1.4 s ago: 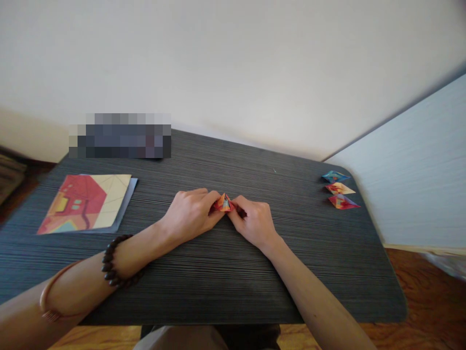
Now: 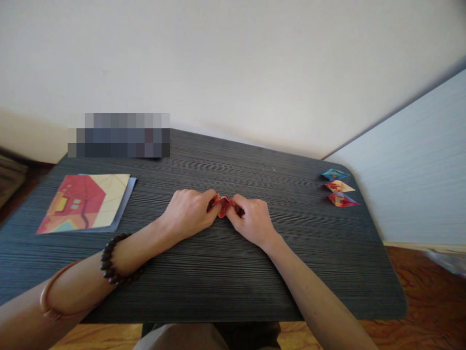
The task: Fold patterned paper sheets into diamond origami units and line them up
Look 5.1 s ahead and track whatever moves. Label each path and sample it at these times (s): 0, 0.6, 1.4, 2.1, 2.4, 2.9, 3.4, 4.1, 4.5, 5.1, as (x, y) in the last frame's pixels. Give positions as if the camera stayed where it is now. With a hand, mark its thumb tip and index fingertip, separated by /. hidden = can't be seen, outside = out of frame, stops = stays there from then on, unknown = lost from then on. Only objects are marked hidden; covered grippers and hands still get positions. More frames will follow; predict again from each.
left hand: (219, 202)/(211, 205) (221, 203)/(212, 203) (219, 200)/(211, 207) (219, 201)/(213, 210) (224, 201)/(228, 189) (223, 199)/(231, 187) (227, 208)/(227, 189) (224, 214)/(230, 201) (228, 202)/(228, 204) (231, 210)/(230, 207)

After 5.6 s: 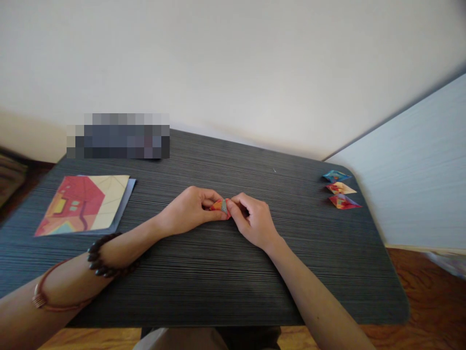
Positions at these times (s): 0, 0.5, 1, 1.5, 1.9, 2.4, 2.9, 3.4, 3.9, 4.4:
left hand: (228, 216)/(225, 213) (230, 207)/(226, 216) (226, 195)/(227, 206) (227, 198)/(227, 199) (227, 195)/(226, 200) (227, 195)/(225, 200) (227, 202)/(225, 200) (229, 212)/(226, 209) (228, 204)/(229, 204) (228, 200)/(229, 198)
right hand: (230, 204)/(230, 213) (233, 203)/(231, 208) (226, 209)/(232, 218) (219, 217)/(230, 220) (221, 217)/(228, 226) (223, 215)/(230, 226) (228, 209)/(228, 202) (235, 200)/(234, 207) (232, 205)/(230, 208) (234, 202)/(231, 203)

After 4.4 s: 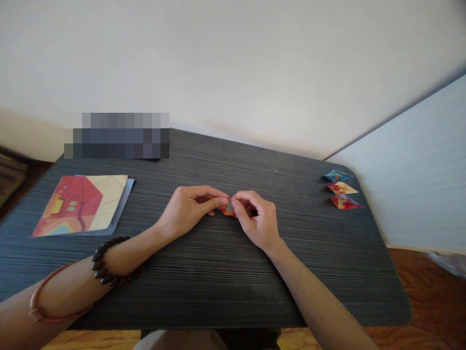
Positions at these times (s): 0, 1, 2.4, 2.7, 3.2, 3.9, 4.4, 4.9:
red and orange patterned origami boat: (227, 208) (232, 193) (229, 198) (228, 199) (228, 199) (228, 204) stops
left hand: (229, 201)/(229, 198) (218, 186)/(216, 186) (224, 198)/(208, 200) (222, 198)/(208, 198) (221, 195)/(225, 188) (224, 206)/(230, 207) (223, 206)/(223, 207) (221, 205)/(223, 206)
right hand: (234, 203)/(231, 204) (252, 191)/(249, 189) (237, 201)/(237, 201) (237, 199)/(239, 199) (239, 198)/(238, 194) (233, 200)/(231, 201) (232, 205)/(233, 206) (248, 206)/(244, 202)

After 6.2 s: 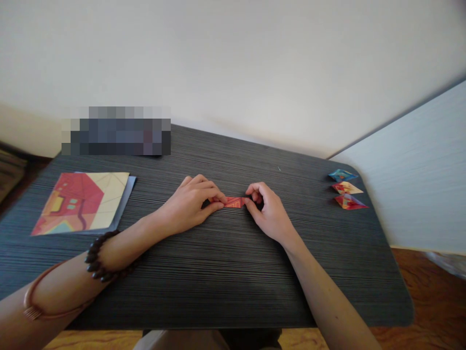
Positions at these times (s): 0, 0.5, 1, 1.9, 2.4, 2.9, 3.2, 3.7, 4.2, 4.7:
left hand: (224, 205)/(226, 205) (223, 204)/(225, 204) (218, 204)/(224, 203) (208, 193)/(212, 194) (219, 197)/(225, 195) (219, 196)/(220, 194) (221, 201)/(225, 198) (222, 195)/(222, 188) (215, 193)/(219, 188) (225, 202)/(229, 200)
right hand: (251, 201)/(247, 196) (245, 201)/(244, 198) (228, 204)/(234, 201) (228, 204)/(235, 197) (233, 203)/(237, 200) (239, 200)/(237, 202) (242, 203)/(238, 201) (233, 204)/(237, 199) (239, 200)/(244, 192) (233, 205)/(234, 199)

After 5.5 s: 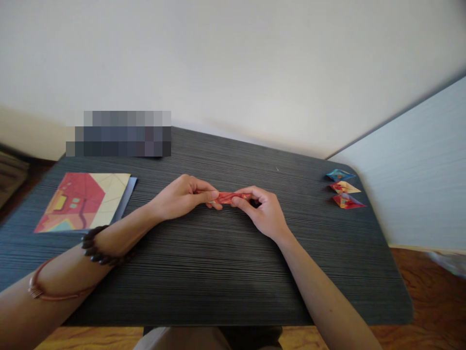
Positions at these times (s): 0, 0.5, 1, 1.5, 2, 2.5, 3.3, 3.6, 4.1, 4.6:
left hand: (220, 195)/(223, 205) (222, 208)/(227, 206) (219, 197)/(222, 196) (220, 198)/(223, 197) (219, 204)/(229, 201) (221, 205)/(229, 206) stops
right hand: (233, 200)/(233, 196) (234, 200)/(234, 193) (237, 201)/(235, 199) (236, 206)/(231, 206) (236, 204)/(232, 200) (238, 203)/(232, 200) (233, 208)/(229, 204) (234, 207)/(230, 204) (233, 207)/(231, 201) (233, 207)/(226, 202)

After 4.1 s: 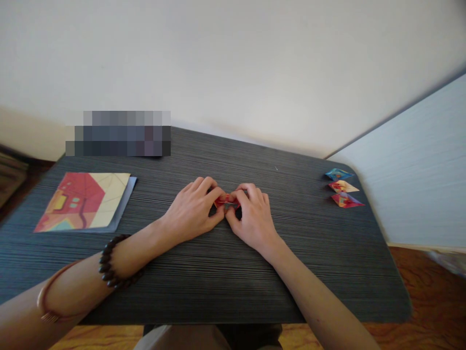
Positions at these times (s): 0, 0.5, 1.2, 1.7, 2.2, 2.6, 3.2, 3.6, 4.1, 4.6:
red and orange patterned origami boat: (227, 201) (226, 202) (227, 201) (232, 200) (232, 199) (230, 197) (230, 196) (231, 199) (242, 185) (345, 210)
left hand: (222, 206)/(222, 201) (223, 205)/(224, 199) (224, 205)/(223, 201) (217, 203)/(216, 198) (217, 199)/(218, 199) (217, 196)/(218, 197) (217, 199)/(216, 188) (217, 199)/(218, 194) (216, 188)/(216, 197) (236, 200)/(230, 204)
right hand: (233, 207)/(231, 201) (232, 207)/(226, 201) (231, 206)/(227, 200) (236, 211)/(236, 195) (238, 209)/(236, 192) (244, 202)/(237, 193) (248, 203)/(245, 187) (250, 198)/(244, 195) (261, 190)/(256, 186) (373, 222)/(364, 213)

